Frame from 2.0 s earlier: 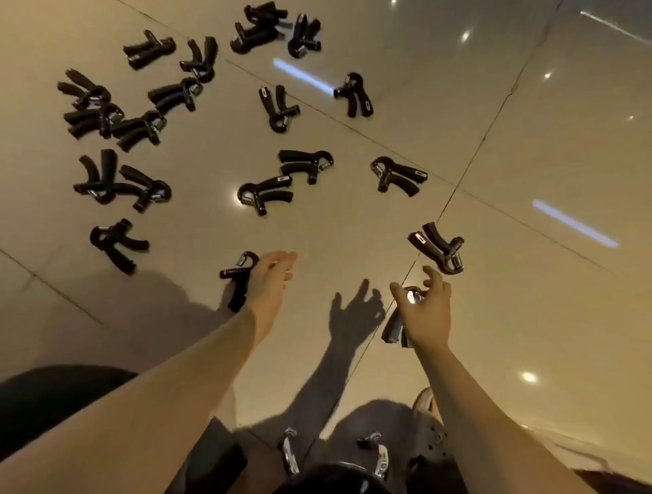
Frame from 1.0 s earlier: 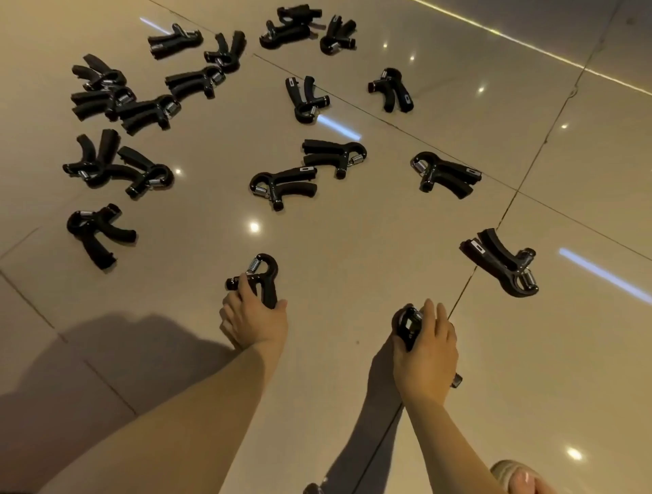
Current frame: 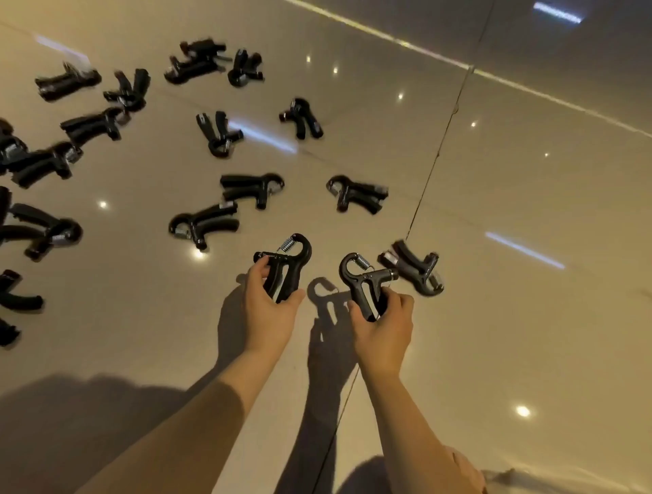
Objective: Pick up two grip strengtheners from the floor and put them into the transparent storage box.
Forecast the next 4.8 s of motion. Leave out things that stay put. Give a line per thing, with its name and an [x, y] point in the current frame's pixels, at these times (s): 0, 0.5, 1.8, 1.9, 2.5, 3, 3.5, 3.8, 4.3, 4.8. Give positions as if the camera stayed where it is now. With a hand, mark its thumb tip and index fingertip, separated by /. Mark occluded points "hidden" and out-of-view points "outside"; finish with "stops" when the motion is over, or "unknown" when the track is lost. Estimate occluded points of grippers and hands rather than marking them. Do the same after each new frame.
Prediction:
black grip strengthener: [366, 285] hidden outside outside outside outside hidden outside [619, 340] [585, 337]
black grip strengthener: [284, 266] outside outside outside [644, 413] [530, 358] outside [641, 285] [591, 263] [598, 269]
left hand: [301, 290]/[268, 259] [550, 13]/outside outside outside [638, 426]/[579, 348] [531, 383]/[478, 318] [607, 327]/[557, 238] [599, 311]/[563, 245] [561, 292]/[549, 252] [566, 296]/[565, 259]
right hand: [350, 300]/[377, 287] [622, 32]/outside outside outside [647, 399]/[649, 400] [588, 380]/[607, 371] outside outside [531, 343]/[564, 333] [525, 332]/[525, 333]

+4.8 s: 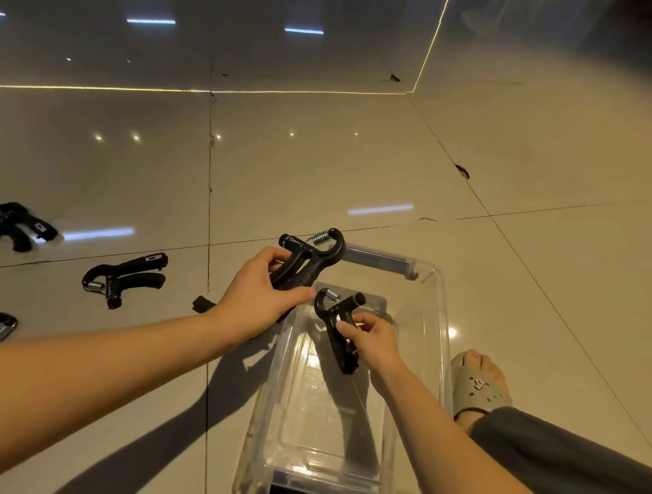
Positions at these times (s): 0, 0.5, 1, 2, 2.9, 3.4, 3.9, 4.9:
black grip strengthener: [339, 324] [331, 305] [334, 322] [344, 316] [347, 321] stops
black grip strengthener: [308, 260] [303, 271] [306, 270] [308, 273] [316, 271] [343, 299] [340, 304] [347, 297]
left hand: [315, 291]/[300, 256] [309, 303]/[295, 266] [310, 301]/[297, 267] [313, 306]/[300, 270] [325, 305]/[305, 262] [322, 288]/[313, 245] [344, 251]/[357, 235] [301, 299]/[308, 265]
right hand: [338, 324]/[340, 324] [345, 318]/[342, 306] [349, 325]/[352, 311] [326, 328]/[367, 304] [360, 275]/[381, 256] [368, 275]/[379, 258] [370, 279]/[372, 251] [344, 329]/[351, 291]

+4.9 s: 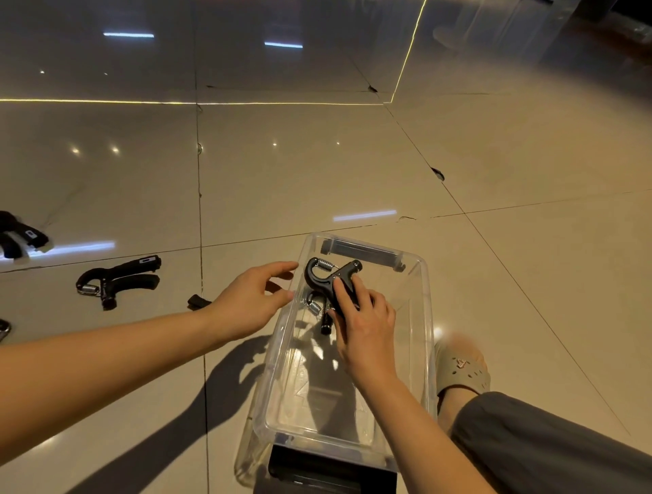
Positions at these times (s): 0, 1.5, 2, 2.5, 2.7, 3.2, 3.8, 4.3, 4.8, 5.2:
black grip strengthener: [335, 284] [333, 348] [336, 348] [336, 349] [341, 356] stops
black grip strengthener: [200, 303] [200, 303] [200, 303] [200, 303] [200, 303] [200, 303] [199, 312] [181, 308] [191, 297] [282, 342]
black grip strengthener: [117, 281] [117, 281] [117, 281] [117, 281] [117, 281] [117, 281] [121, 277] [130, 313] [121, 309] [220, 347]
left hand: [293, 286]/[299, 256] [290, 300]/[304, 266] [294, 300]/[306, 267] [296, 303]/[307, 269] [267, 305]/[282, 275] [80, 327]/[80, 298] [143, 287]/[135, 256] [150, 315]/[136, 289] [149, 290]/[135, 271] [254, 314]/[241, 299]
right hand: [334, 315]/[338, 280] [331, 361]/[332, 326] [335, 362]/[338, 325] [335, 364]/[339, 323] [333, 341]/[339, 304] [187, 286]/[196, 249] [193, 332]/[189, 302] [170, 301]/[196, 269] [195, 253]/[230, 234] [291, 273]/[331, 267]

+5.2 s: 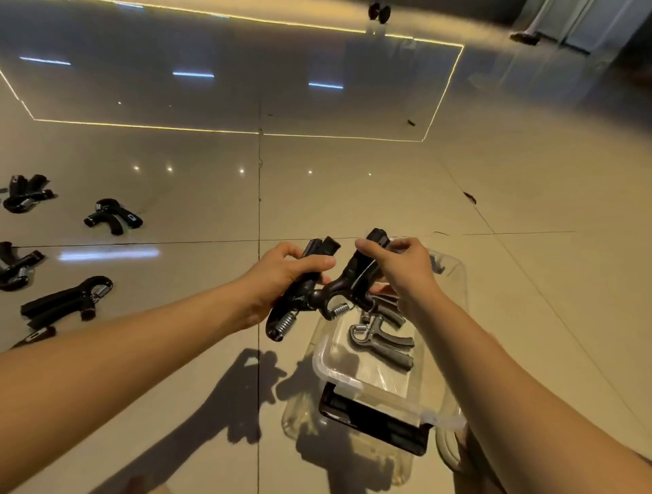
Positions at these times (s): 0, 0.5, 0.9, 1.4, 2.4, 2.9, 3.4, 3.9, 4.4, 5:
black grip strengthener: [354, 277] [375, 278] [378, 271] [361, 273] [366, 349] [359, 373] [358, 374] [364, 370] stops
black grip strengthener: [300, 289] [315, 285] [321, 261] [327, 260] [329, 294] [333, 295] [333, 298] [347, 296] [379, 280] [377, 273]
left hand: [330, 263]/[314, 259] [351, 262]/[325, 250] [351, 250]/[332, 230] [353, 247]/[333, 228] [357, 280]/[333, 266] [357, 280]/[335, 266] [356, 288]/[334, 269] [376, 297]/[357, 270] [403, 299]/[391, 257] [350, 254]/[350, 268]
right hand: [355, 241]/[383, 245] [389, 257]/[388, 264] [390, 278]/[379, 266] [359, 276]/[351, 260] [357, 372]/[370, 326] [352, 382]/[359, 340] [353, 384]/[357, 352] [392, 288]/[384, 297] [404, 257]/[389, 268] [416, 262]/[405, 262]

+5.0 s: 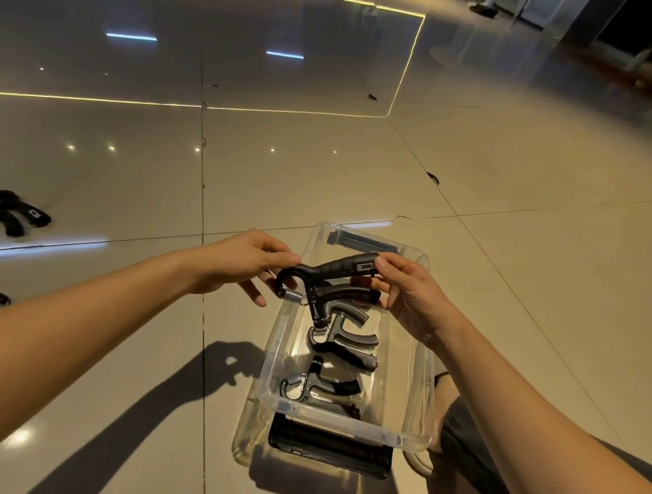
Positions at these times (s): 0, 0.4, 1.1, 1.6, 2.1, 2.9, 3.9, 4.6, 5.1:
black grip strengthener: [326, 282] [326, 278] [325, 312] [331, 338] [317, 380] [314, 392] [323, 400] stops
black grip strengthener: [4, 299] [4, 299] [4, 299] [4, 299] [4, 299] [4, 299] [4, 299] [4, 299] [9, 331]
left hand: [296, 256]/[299, 272] [300, 260]/[299, 275] [307, 318]/[301, 303] [297, 300]/[291, 262] [298, 313]/[292, 268] [297, 323]/[291, 273] [94, 310]/[112, 247] outside outside
right hand: [373, 261]/[362, 262] [377, 261]/[364, 264] [326, 338]/[330, 281] [328, 360]/[342, 300] [316, 402]/[324, 339] [334, 396]/[321, 358] [264, 281]/[259, 259] outside outside

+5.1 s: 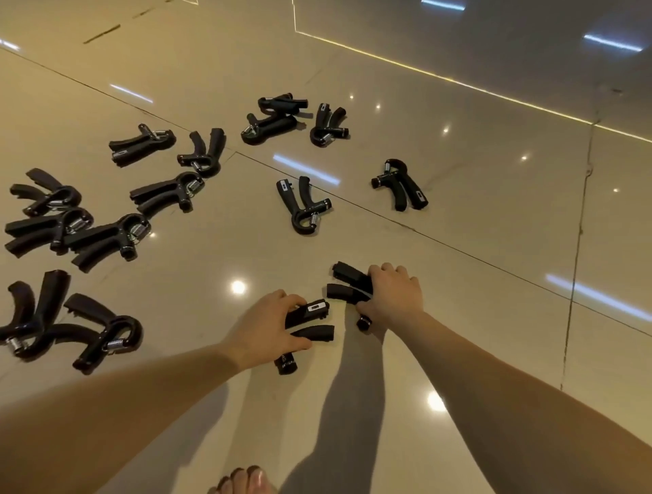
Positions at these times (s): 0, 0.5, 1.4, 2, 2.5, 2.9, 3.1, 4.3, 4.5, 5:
black grip strengthener: [363, 292] [511, 287] outside outside outside outside outside outside outside outside
black grip strengthener: [297, 331] [415, 354] hidden hidden hidden hidden hidden outside outside outside
left hand: [315, 342]/[307, 304] [429, 347]/[412, 299] unknown
right hand: [359, 302]/[369, 279] [510, 316]/[540, 267] unknown

